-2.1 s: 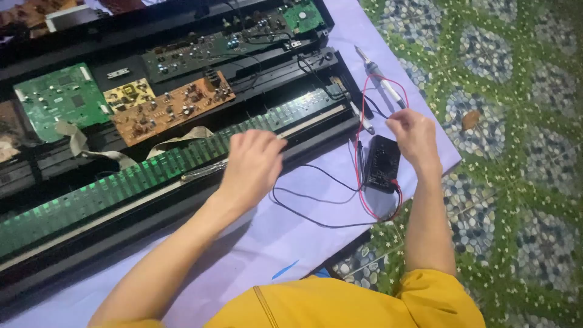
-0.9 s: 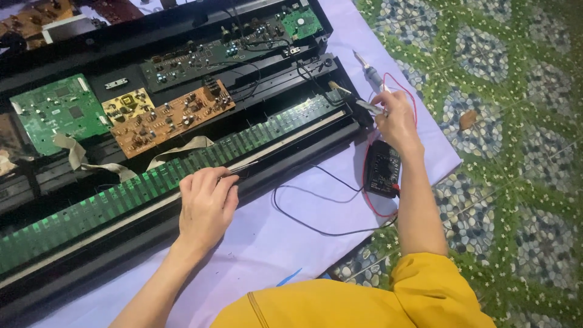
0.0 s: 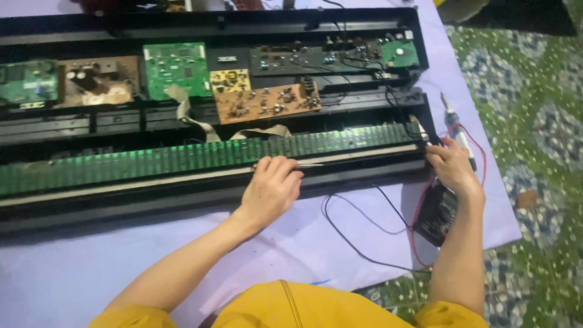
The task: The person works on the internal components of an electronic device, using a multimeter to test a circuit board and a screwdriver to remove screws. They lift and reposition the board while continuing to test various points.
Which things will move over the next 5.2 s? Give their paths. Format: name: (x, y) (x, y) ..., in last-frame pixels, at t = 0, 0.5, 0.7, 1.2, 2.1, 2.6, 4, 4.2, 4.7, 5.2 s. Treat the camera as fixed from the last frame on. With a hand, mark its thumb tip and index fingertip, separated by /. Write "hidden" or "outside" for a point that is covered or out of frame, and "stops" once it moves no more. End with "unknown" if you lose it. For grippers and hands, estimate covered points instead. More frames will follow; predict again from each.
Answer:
clear-handled screwdriver: (293, 167) (294, 164) (285, 165) (278, 167) (297, 106) (277, 91) (280, 91) (275, 96) (151, 125) (159, 116)
left hand: (299, 180)/(299, 175) (277, 170)/(289, 163) (266, 166)/(270, 162) (270, 176)/(267, 171) (226, 131)/(212, 91) (230, 128)/(223, 97) (225, 126)/(216, 83) (176, 108)/(164, 79) (89, 173)/(69, 157) (81, 188)/(45, 157)
right hand: (432, 154)/(422, 153) (432, 149)/(429, 144) (442, 147)/(442, 144) (287, 178)/(283, 168) (270, 115)/(273, 111) (256, 98)/(260, 95) (263, 93)/(264, 92) (262, 100)/(264, 102) (139, 136)/(138, 131) (145, 122)/(145, 121)

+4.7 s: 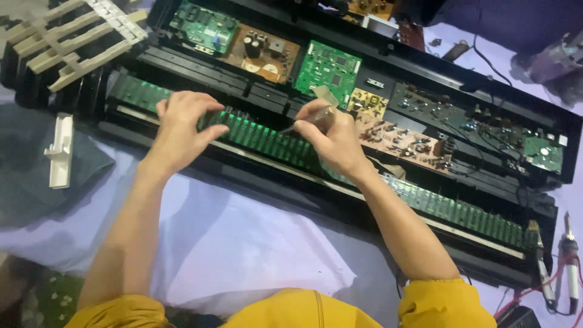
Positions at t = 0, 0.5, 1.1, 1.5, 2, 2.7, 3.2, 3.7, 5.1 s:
clear-handled screwdriver: (310, 119) (322, 115) (487, 173) (492, 189) (403, 189) (451, 187) (539, 213) outside (519, 213)
left hand: (225, 130)/(220, 109) (212, 139)/(204, 101) (249, 141)/(246, 103) (363, 197)/(382, 171) (368, 197)/(390, 171) (376, 199)/(390, 169) (403, 207)/(426, 187) (410, 207)/(428, 185) (409, 207)/(426, 185)
right hand: (295, 124)/(296, 119) (309, 115)/(308, 114) (483, 160)/(466, 162) (472, 179)/(465, 181) (396, 212)/(409, 181) (442, 190)/(448, 179) (532, 200)/(526, 203) (582, 226)/(574, 212) (500, 213)/(497, 210)

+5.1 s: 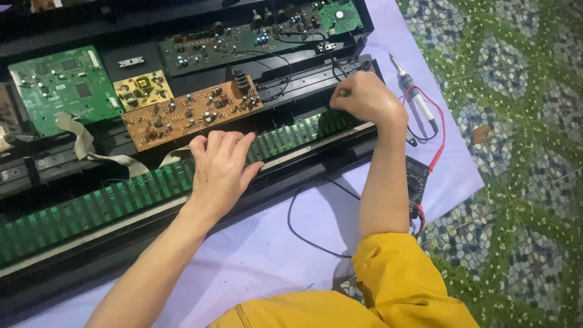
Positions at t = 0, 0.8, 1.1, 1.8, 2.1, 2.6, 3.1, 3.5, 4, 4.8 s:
clear-handled screwdriver: (346, 94) (334, 95) (332, 93) (306, 110) (330, 107) (321, 115) (319, 116) (319, 115) (318, 116) (311, 128)
left hand: (259, 163)/(251, 136) (258, 164)/(250, 139) (229, 169)/(221, 137) (229, 178)/(221, 150) (244, 178)/(236, 145) (249, 168)/(243, 141) stops
right hand: (334, 106)/(332, 103) (321, 104)/(320, 102) (320, 106)/(318, 99) (293, 119)/(294, 116) (326, 86)/(327, 101) (314, 97)/(314, 103) (310, 100)/(310, 105) (309, 96)/(312, 104) (309, 103)/(306, 107) (312, 83)/(333, 114)

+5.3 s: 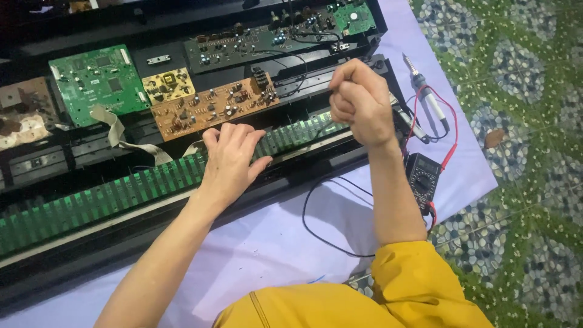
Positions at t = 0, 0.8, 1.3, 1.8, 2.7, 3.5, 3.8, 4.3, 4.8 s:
clear-handled screwdriver: (333, 120) (345, 107) (323, 126) (332, 117) (329, 120) (330, 118) (335, 114) (336, 112) (337, 108)
right hand: (342, 87)/(331, 86) (367, 61)/(353, 62) (318, 91)/(313, 107) (344, 61)/(334, 65) (335, 67)/(329, 88) (336, 73)/(328, 107) (357, 56)/(346, 68) (356, 56)/(342, 67) (341, 58)/(321, 68)

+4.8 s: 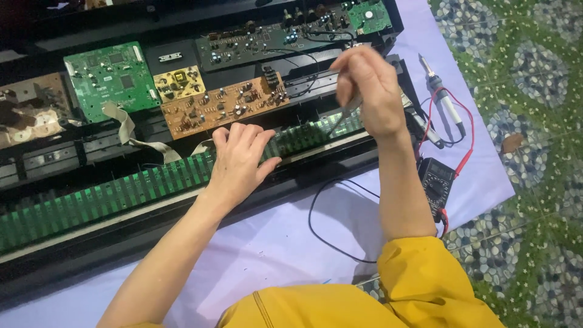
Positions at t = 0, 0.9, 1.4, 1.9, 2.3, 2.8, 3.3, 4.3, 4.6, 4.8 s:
clear-handled screwdriver: (349, 109) (347, 112) (344, 111) (347, 110) (346, 109) (348, 108) (342, 113) (348, 118) (347, 117) (364, 107)
left hand: (278, 160)/(271, 134) (277, 159)/(271, 134) (271, 160)/(271, 133) (277, 160)/(271, 134) (277, 160)/(271, 134) (277, 160)/(271, 134) (277, 160)/(272, 133) (329, 142)/(326, 127) (332, 136)/(329, 130) (333, 132)/(330, 127)
right hand: (355, 58)/(334, 68) (378, 57)/(359, 73) (349, 67)/(349, 80) (352, 83)/(355, 88) (349, 85)/(347, 81) (357, 92)/(353, 75) (348, 95)/(344, 84) (357, 100)/(345, 80) (356, 105)/(346, 90) (373, 98)/(370, 78)

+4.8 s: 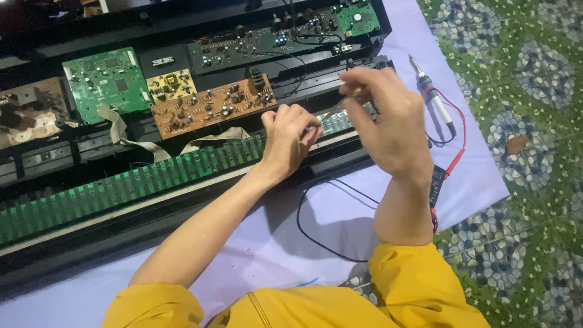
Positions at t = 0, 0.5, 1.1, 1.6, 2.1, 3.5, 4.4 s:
clear-handled screwdriver: (339, 106) (361, 103) (332, 113) (343, 108) hidden hidden hidden
long green key contact board: (276, 141) (276, 141) (276, 141) (276, 141) (276, 141) (288, 130) (293, 124)
small dark screw: (311, 130) hidden hidden (267, 219) stops
left hand: (320, 131)/(317, 126) (248, 161)/(248, 157) (261, 216)/(262, 224) (264, 190)/(264, 190) (263, 160)/(261, 134) (265, 149)/(261, 130) (260, 142)/(255, 132)
right hand: (349, 96)/(343, 77) (374, 87)/(373, 71) (339, 97)/(337, 81) (351, 81)/(354, 63) (362, 89)/(348, 82) (396, 93)/(392, 89) (389, 95)/(380, 82)

